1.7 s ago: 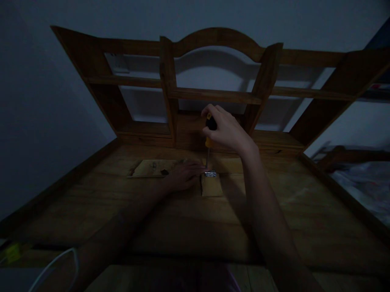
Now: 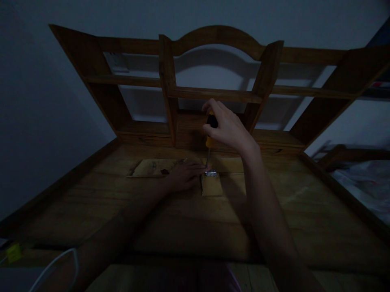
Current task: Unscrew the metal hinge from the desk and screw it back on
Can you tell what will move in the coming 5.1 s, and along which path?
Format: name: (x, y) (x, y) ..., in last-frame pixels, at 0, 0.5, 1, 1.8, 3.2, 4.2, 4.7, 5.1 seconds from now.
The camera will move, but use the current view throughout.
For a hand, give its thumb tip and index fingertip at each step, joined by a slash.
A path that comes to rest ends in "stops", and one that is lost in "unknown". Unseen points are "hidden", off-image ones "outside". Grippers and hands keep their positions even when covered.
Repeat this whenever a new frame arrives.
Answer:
yellow and black screwdriver: (210, 136) (209, 136) (209, 136) (211, 136) (210, 137) (211, 135) (227, 119) (242, 115)
left hand: (197, 178)/(212, 169) (198, 178)/(212, 170) (197, 178)/(212, 170) (197, 178)/(211, 170) (197, 178)/(212, 170) (198, 178)/(211, 170) (200, 172)/(207, 168) (208, 168)/(212, 170)
right hand: (209, 125)/(202, 112) (205, 127)/(202, 115) (205, 125)/(204, 116) (208, 125)/(204, 114) (206, 126)/(202, 116) (209, 127)/(204, 118) (230, 109)/(226, 97) (246, 105)/(244, 93)

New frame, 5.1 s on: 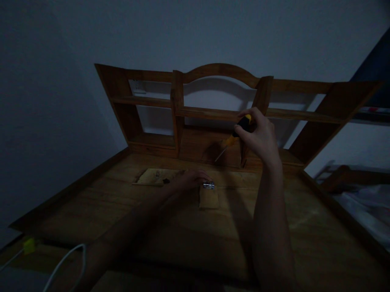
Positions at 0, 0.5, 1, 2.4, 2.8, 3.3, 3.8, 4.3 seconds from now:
yellow and black screwdriver: (235, 135) (231, 137) (231, 139) (215, 156) stops
right hand: (238, 127)/(237, 118) (234, 128)/(232, 120) (235, 128)/(232, 118) (214, 147)/(213, 141) (213, 147)/(214, 141) (210, 148)/(212, 142) stops

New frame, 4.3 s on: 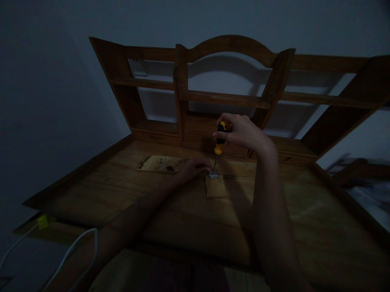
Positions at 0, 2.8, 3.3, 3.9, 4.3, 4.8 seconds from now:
yellow and black screwdriver: (219, 144) (237, 129) (240, 137) (232, 140) (229, 142) (228, 143)
right hand: (216, 135)/(218, 129) (239, 122)/(241, 111) (239, 131)/(241, 122) (231, 135)/(233, 126) (229, 136)/(230, 128) (229, 137)/(228, 129)

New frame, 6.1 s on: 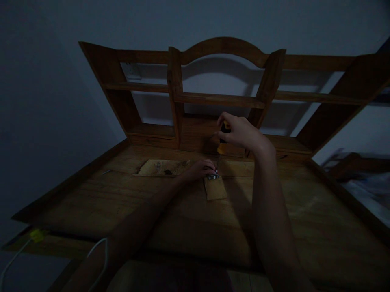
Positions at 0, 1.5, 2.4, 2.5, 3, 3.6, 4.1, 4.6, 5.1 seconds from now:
right hand: (218, 134)/(219, 127) (219, 131)/(213, 121) (220, 133)/(219, 127) (219, 135)/(217, 127) (220, 136)/(218, 128) (219, 137)/(217, 129) (218, 138)/(217, 131) (219, 137)/(218, 131) (219, 135)/(219, 127)

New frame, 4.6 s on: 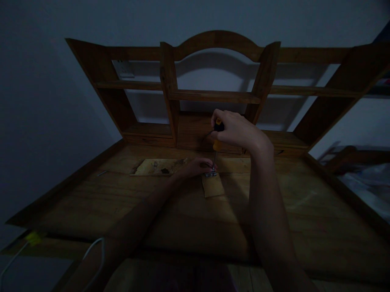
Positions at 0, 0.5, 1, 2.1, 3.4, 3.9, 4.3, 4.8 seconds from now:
right hand: (214, 134)/(213, 128) (214, 131)/(214, 124) (214, 133)/(214, 124) (214, 131)/(214, 123) (215, 130)/(214, 119) (215, 130)/(213, 122) stops

